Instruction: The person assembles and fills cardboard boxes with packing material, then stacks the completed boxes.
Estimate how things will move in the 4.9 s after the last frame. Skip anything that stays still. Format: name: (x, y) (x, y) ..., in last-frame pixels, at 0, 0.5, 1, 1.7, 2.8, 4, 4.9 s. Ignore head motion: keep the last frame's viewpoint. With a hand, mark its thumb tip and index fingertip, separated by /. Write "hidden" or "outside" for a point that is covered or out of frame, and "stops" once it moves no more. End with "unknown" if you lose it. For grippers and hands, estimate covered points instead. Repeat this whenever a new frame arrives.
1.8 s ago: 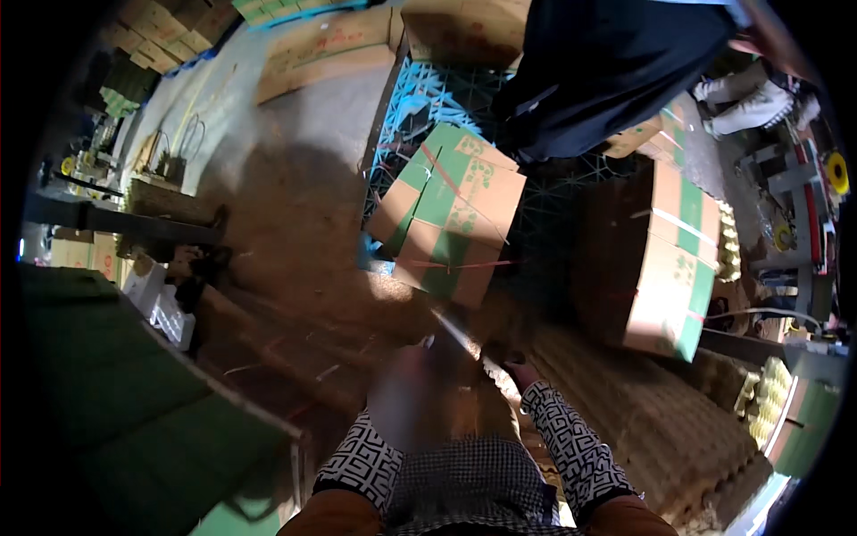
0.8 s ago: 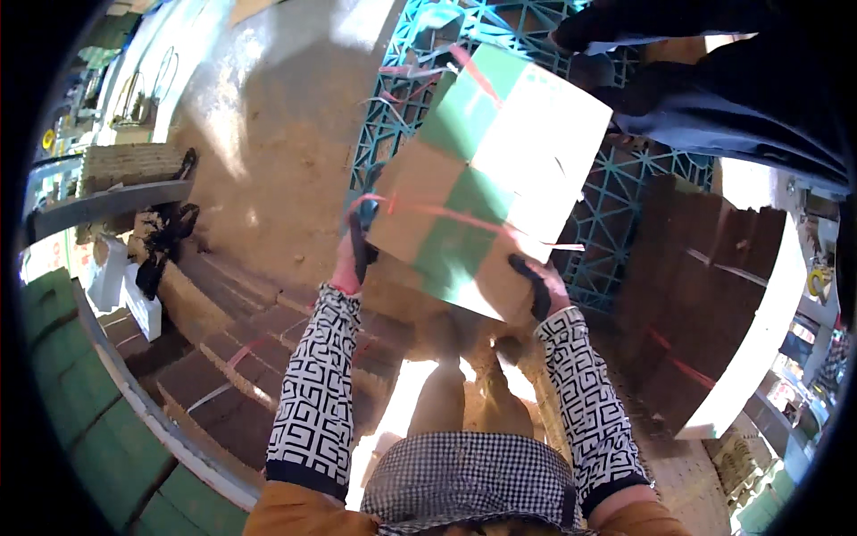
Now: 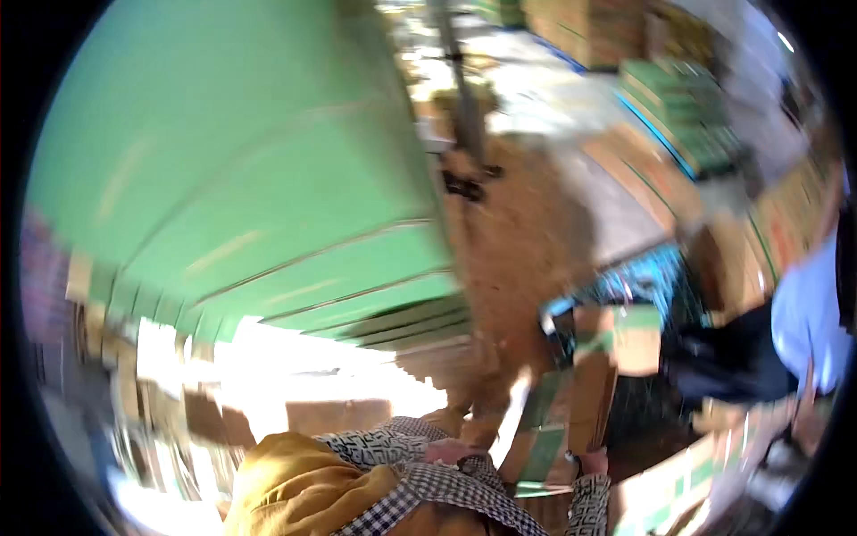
bundle of flattened green and brown boxes: (562, 422) (300, 450) (162, 415) (161, 367) (160, 355) stops
green cardboard box: hidden hidden hidden (164, 368) (131, 350) (153, 350) (154, 352)
white foam tray of husks: hidden hidden (138, 302) (138, 302) (138, 302) (138, 302) (146, 334)
left hand: (477, 453)/(482, 442) (317, 428)/(323, 423) (197, 460)/(206, 450) (153, 391)/(150, 392) (134, 377)/(136, 363) (145, 322)/(139, 320) (142, 344)/(141, 343)
right hand: (571, 455)/(596, 451) (410, 424)/(407, 404) (173, 415)/(166, 387) (188, 331)/(192, 312) (138, 336)/(133, 320) (153, 344)/(151, 325) (157, 341)/(153, 320)

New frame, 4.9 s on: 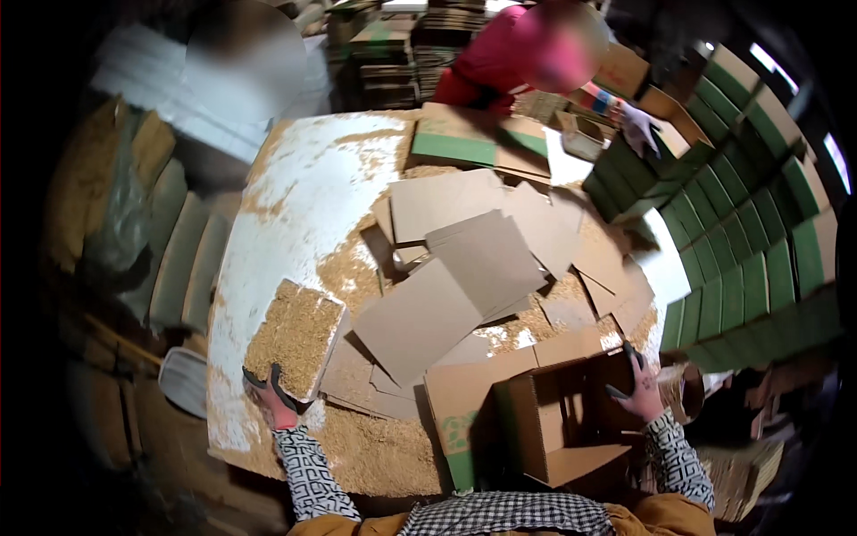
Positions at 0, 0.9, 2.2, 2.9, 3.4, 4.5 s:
green cardboard box: (569, 418) (621, 444) (621, 444) (587, 458) (585, 418) hidden
white foam tray of husks: (295, 340) (586, 371) (500, 417) hidden hidden hidden
cardboard liner sheet: (418, 319) (418, 319) (425, 369) (561, 389) (568, 423) hidden
tall stack of green boxes: (757, 301) (757, 301) (757, 301) (757, 301) (757, 301) (776, 298)
left hand: (272, 365)/(256, 358) (513, 400)/(516, 379) (377, 428)/(362, 417) (537, 458)/(551, 442) (517, 454)/(511, 419) (818, 287)/(825, 247)
right hand: (612, 390)/(630, 348) (648, 386)/(646, 370) (668, 393)/(673, 385) (616, 395)/(623, 374) (601, 404)/(598, 379) unknown

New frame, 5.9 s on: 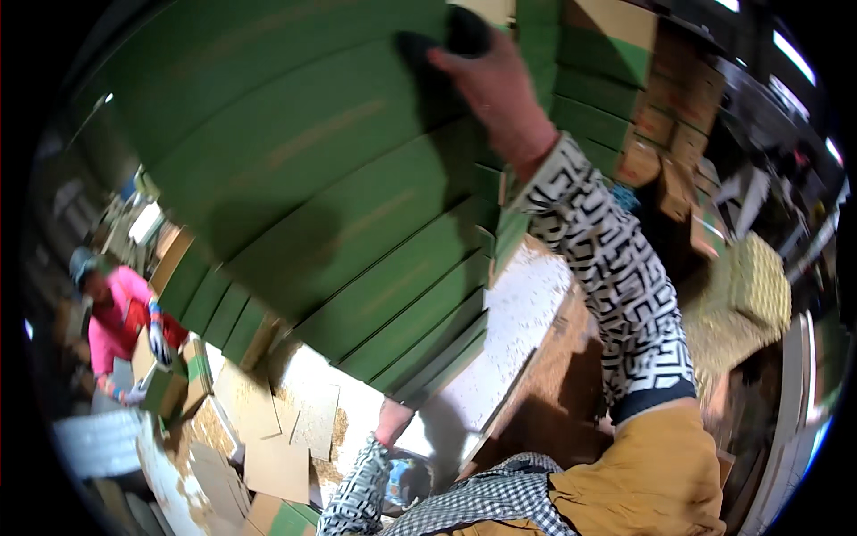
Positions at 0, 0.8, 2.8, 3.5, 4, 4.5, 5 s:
tall stack of green boxes: (341, 201) (432, 212) hidden hidden hidden hidden hidden
white foam tray of husks: hidden hidden (189, 456) (236, 409) (228, 379) outside outside
left hand: (427, 393)/(421, 376) (453, 381)/(433, 367) outside outside outside outside (234, 509)/(222, 507)
right hand: (415, 57)/(439, 18) (475, 89)/(482, 45) (290, 534)/outside (258, 427)/(266, 429) (250, 372)/(251, 366) (256, 528)/(262, 509) (286, 528)/(278, 520)

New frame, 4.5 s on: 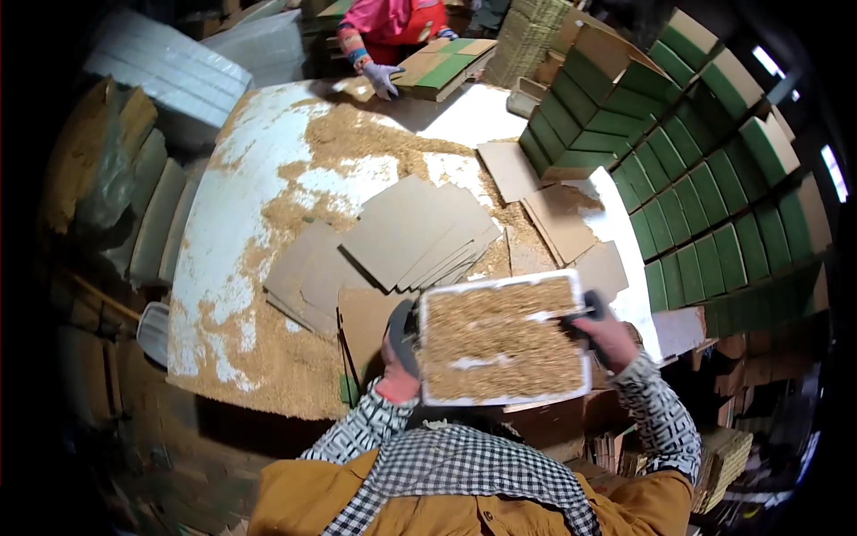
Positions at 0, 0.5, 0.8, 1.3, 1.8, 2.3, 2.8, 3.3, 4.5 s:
bundle of flattened green and brown boxes: (364, 342) (364, 342) (364, 342) (364, 342) (364, 342) (364, 342) (364, 342) (393, 357) (435, 368)
green cardboard box: (482, 409) (482, 409) (482, 409) (499, 374) (463, 329) (433, 333) (698, 353) (684, 329) (684, 329)
white foam tray of husks: (503, 339) (480, 339) (480, 339) hidden hidden hidden hidden hidden hidden
cardboard liner sheet: hidden (313, 265) (362, 228) (491, 292) (456, 344) (453, 345) (677, 368) hidden hidden
pile of grey cardboard sheets: (418, 234) (418, 234) (418, 234) (418, 234) (418, 234) (418, 234) (418, 234) (418, 234) (385, 223)
left hand: (402, 313)/(405, 299) (360, 247)/(337, 232) (328, 253)/(321, 239) (458, 357)/(455, 347) (422, 363)/(418, 329) (391, 346)/(373, 332) (602, 357)/(601, 342) (434, 346)/(411, 341) (322, 236)/(323, 226)
right hand: (573, 317)/(575, 301) (557, 333)/(566, 321) (622, 371)/(635, 361) (539, 322)/(535, 300) (521, 316)/(506, 315) (520, 342)/(505, 338) (707, 382)/(701, 378) (711, 339)/(711, 335) (434, 223)/(435, 208)

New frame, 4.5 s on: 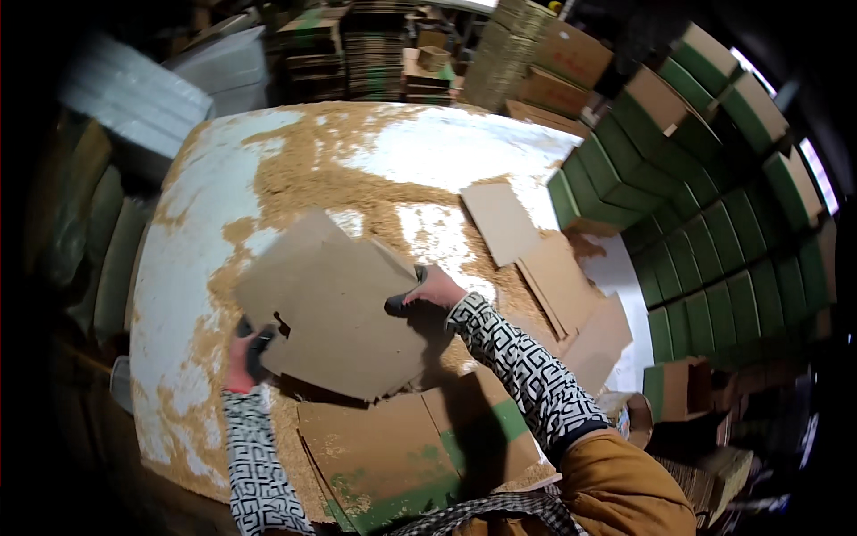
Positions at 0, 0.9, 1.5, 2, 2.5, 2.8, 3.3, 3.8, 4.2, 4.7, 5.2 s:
bundle of flattened green and brown boxes: (415, 449) (415, 449) (415, 449) (415, 449) (415, 449) (415, 449) (415, 449) (415, 449) (396, 420) (420, 385) (396, 426)
pile of grey cardboard sheets: (341, 311) (407, 329) (552, 232) (538, 318) (523, 310) (410, 340) (427, 434) outside hidden hidden hidden
bunch of brown cardboard sheets: (557, 284) (552, 280) (610, 300) (609, 318) (566, 318) (618, 289) (444, 452) outside hidden hidden hidden
left hand: (268, 327)/(268, 310) (329, 383)/(340, 358) (519, 231)/(510, 228) (491, 329)/(480, 315) (471, 340)/(461, 325) (358, 398)/(346, 376) (413, 473)/(424, 461) outside unknown
right hand: (404, 302)/(404, 278) (554, 281)/(573, 261) (617, 323)/(622, 310) (628, 339)/(622, 320) (582, 338)/(591, 316) (636, 308)/(623, 297) (484, 454)/(485, 405) (363, 510)/(329, 485) (340, 505)/(318, 496) (421, 443)/(424, 423) (440, 424)/(431, 381)

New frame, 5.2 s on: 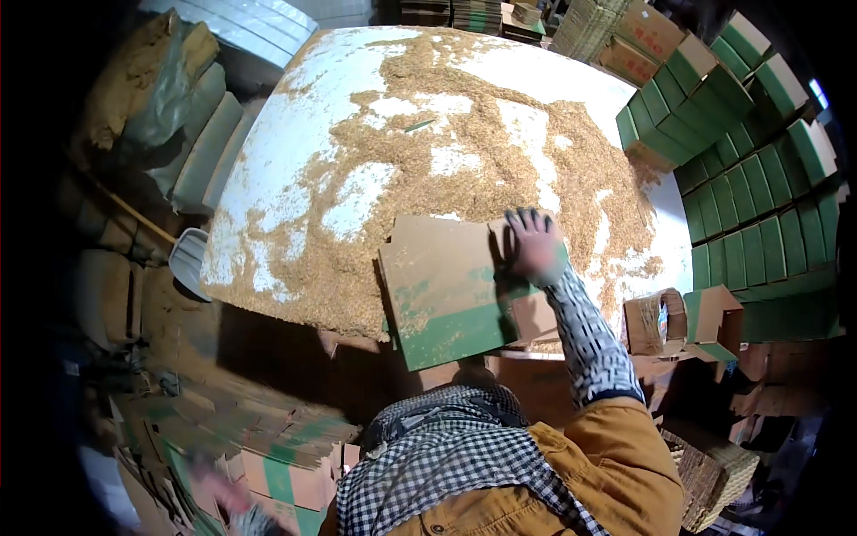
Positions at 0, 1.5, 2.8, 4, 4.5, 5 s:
bundle of flattened green and brown boxes: (462, 288) (184, 232) (220, 236) (219, 283) (259, 233) (317, 257)
single flattened green and brown box: hidden (447, 174) (539, 166) (294, 117) (517, 203) (398, 65)
loose rice husks: (449, 167) (413, 154) (415, 96) (332, 47) stops
left hand: (222, 440)/(220, 432) (162, 300)/(165, 292) (195, 295)/(176, 306) (190, 323)/(179, 326) (211, 259)/(213, 254) (270, 288)/(261, 282)
right hand: (510, 262)/(512, 213) (468, 211)/(468, 168) (568, 198)/(575, 192) (325, 118)/(327, 117) (497, 244)/(508, 240) (407, 84)/(417, 75)

